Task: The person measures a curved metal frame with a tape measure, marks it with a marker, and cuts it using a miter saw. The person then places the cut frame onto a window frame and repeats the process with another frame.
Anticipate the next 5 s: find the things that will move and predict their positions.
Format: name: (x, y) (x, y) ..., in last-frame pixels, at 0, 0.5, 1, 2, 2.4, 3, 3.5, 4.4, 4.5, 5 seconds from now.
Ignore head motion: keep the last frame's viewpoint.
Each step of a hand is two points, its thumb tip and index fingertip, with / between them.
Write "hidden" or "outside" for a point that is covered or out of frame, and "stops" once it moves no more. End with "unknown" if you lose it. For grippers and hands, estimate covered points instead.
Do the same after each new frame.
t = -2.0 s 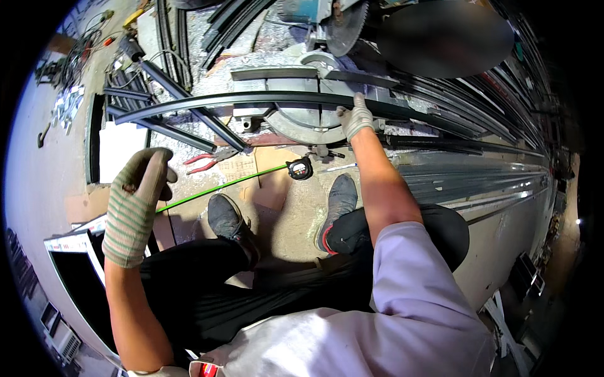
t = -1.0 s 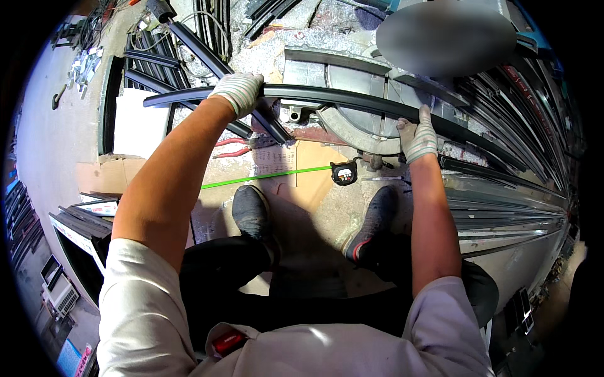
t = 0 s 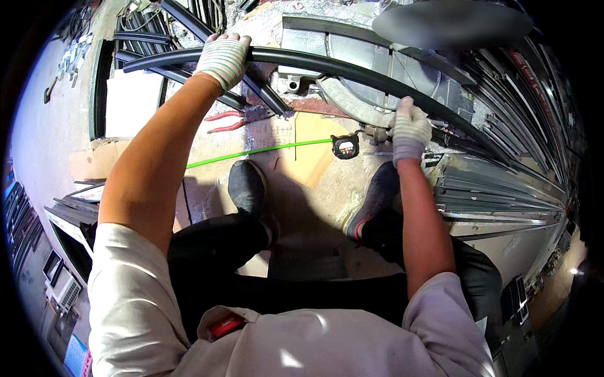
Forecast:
long black metal profile: (326, 65) (310, 70) (71, 255) stops
tape measure with green blade: (345, 146) (340, 141) (335, 157) (176, 228) (134, 232) (115, 233) (108, 235) (104, 256) (105, 256) (110, 256)
left hand: (242, 60)/(248, 40) (216, 66)/(221, 31) (172, 132)/(164, 105) (65, 233)/(79, 210) (72, 221)/(83, 210) (76, 213)/(87, 201) (76, 215)/(88, 204) (74, 222)/(83, 209) (73, 223)/(83, 210) (75, 227)/(84, 211)
right hand: (403, 97)/(397, 115) (333, 156)/(336, 130) (331, 169)/(332, 143) (172, 239)/(151, 199) (129, 247)/(130, 210) (109, 244)/(114, 210) (106, 250)/(110, 213) (102, 264)/(100, 231) (102, 264)/(99, 230) (108, 265)/(100, 231)

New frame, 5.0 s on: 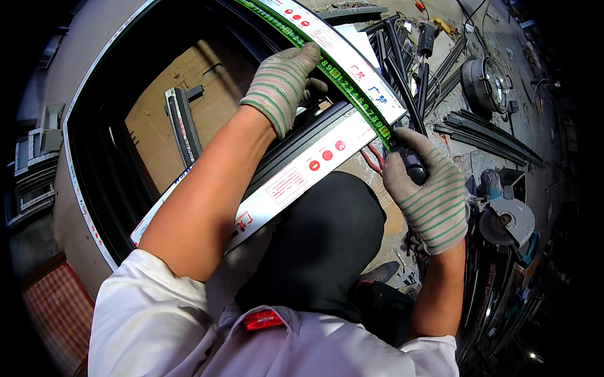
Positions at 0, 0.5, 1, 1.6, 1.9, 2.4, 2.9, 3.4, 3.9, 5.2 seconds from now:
left hand: (316, 45)/(325, 59) (315, 45)/(325, 58) (315, 45)/(325, 58) (317, 47)/(327, 59) (316, 46)/(327, 59) (319, 45)/(329, 71) (321, 47)/(334, 70) (317, 47)/(325, 67) (315, 44)/(324, 60) (316, 43)/(326, 59)
right hand: (392, 158)/(402, 137) (393, 164)/(404, 134) (394, 169)/(402, 132) (391, 169)/(402, 130) (390, 169)/(402, 129) (394, 174)/(405, 129) (394, 174)/(404, 133) (392, 166)/(402, 128) stops

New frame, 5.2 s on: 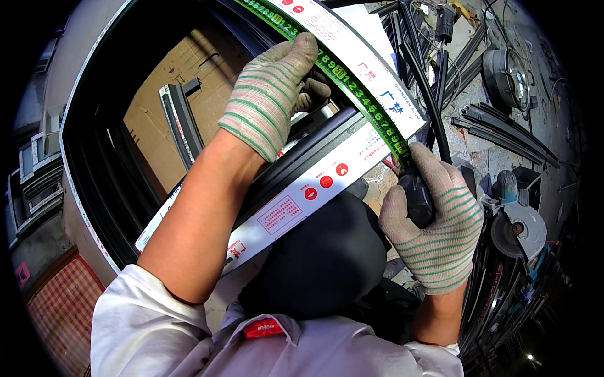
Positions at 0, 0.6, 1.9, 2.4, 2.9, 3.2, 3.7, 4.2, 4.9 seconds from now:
tape measure with green blade: (416, 198) (417, 198) (417, 198) (418, 197) (419, 198) (418, 198) (408, 195) (455, 299) (461, 289)
left hand: (313, 36)/(329, 53) (314, 36)/(329, 53) (313, 38)/(327, 51) (312, 33)/(330, 55) (312, 35)/(333, 60) (310, 33)/(331, 58) (310, 19)/(323, 34) (499, 191)/(482, 183) (483, 222)/(474, 208)
right hand: (406, 192)/(418, 145) (406, 192)/(420, 146) (405, 191)/(419, 144) (406, 190)/(419, 144) (407, 193)/(422, 142) (400, 190)/(418, 145) (402, 201)/(415, 161) (452, 302)/(469, 281) (459, 288)/(465, 279)

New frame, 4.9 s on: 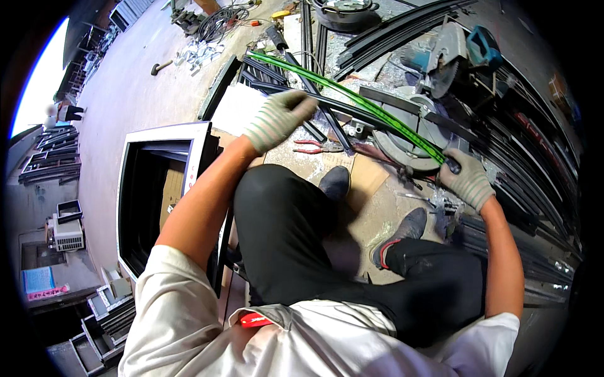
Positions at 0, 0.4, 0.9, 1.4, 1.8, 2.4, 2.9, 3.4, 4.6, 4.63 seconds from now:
tape measure with green blade: (452, 165) (445, 160) (428, 146) (424, 145) (422, 144) (420, 144) (413, 141) stops
left hand: (317, 104)/(314, 107) (361, 121)/(363, 96) (347, 123)/(352, 106) (343, 119)/(345, 110) (343, 118)/(344, 111) (342, 121)/(342, 111) (337, 115)/(343, 106) stops
right hand: (444, 166)/(446, 154) (439, 161)/(437, 150) (425, 147)/(422, 137) (420, 145)/(417, 136) (418, 144)/(416, 135) (414, 145)/(413, 136) (405, 138)/(412, 139) stops

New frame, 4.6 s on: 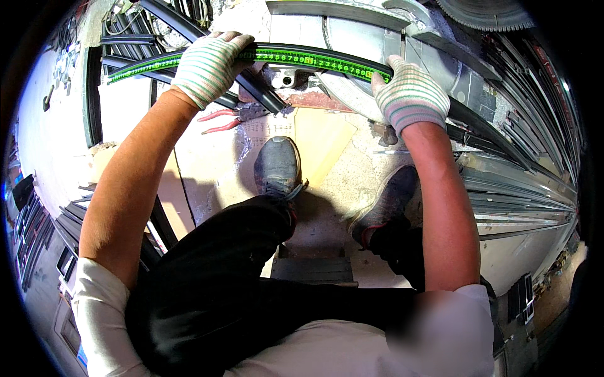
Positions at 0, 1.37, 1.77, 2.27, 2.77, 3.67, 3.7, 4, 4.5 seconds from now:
long black metal profile: (321, 51) (327, 52) (329, 52) (326, 52) (325, 52) (327, 49) (329, 51) (335, 51) (336, 52)
tape measure with green blade: (391, 77) (384, 76) (384, 73) (384, 74) (388, 74) (403, 81) (410, 85) (408, 94) (408, 94)
white marker with blue end: (390, 153) (390, 153) (390, 153) (390, 153) (390, 153) (390, 153) (390, 153) (390, 153) (406, 149)
left hand: (242, 57)/(250, 37) (254, 62)/(256, 33) (285, 73)/(291, 36) (326, 97)/(350, 62) (331, 99)/(355, 61) (333, 100)/(355, 61) (333, 98)/(356, 61) (333, 96)/(355, 61) (331, 93)/(356, 60)
right hand: (376, 75)/(393, 62) (374, 71)/(390, 61) (379, 68)/(389, 68) (376, 71)/(392, 61) (375, 73)/(393, 60) (390, 70)/(414, 63) (396, 70)/(419, 65) (431, 133)/(432, 137) (391, 142)/(393, 153)

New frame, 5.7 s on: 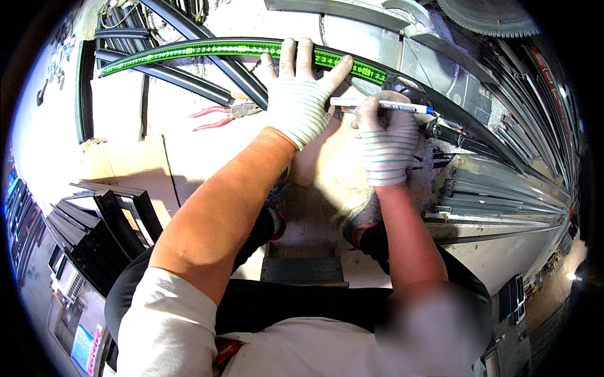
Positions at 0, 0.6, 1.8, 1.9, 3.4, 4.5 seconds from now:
white marker with blue end: (385, 105) (369, 100) (367, 33) stops
right hand: (366, 98)/(369, 102) (348, 95)/(356, 93) (354, 49)/(354, 40) stops

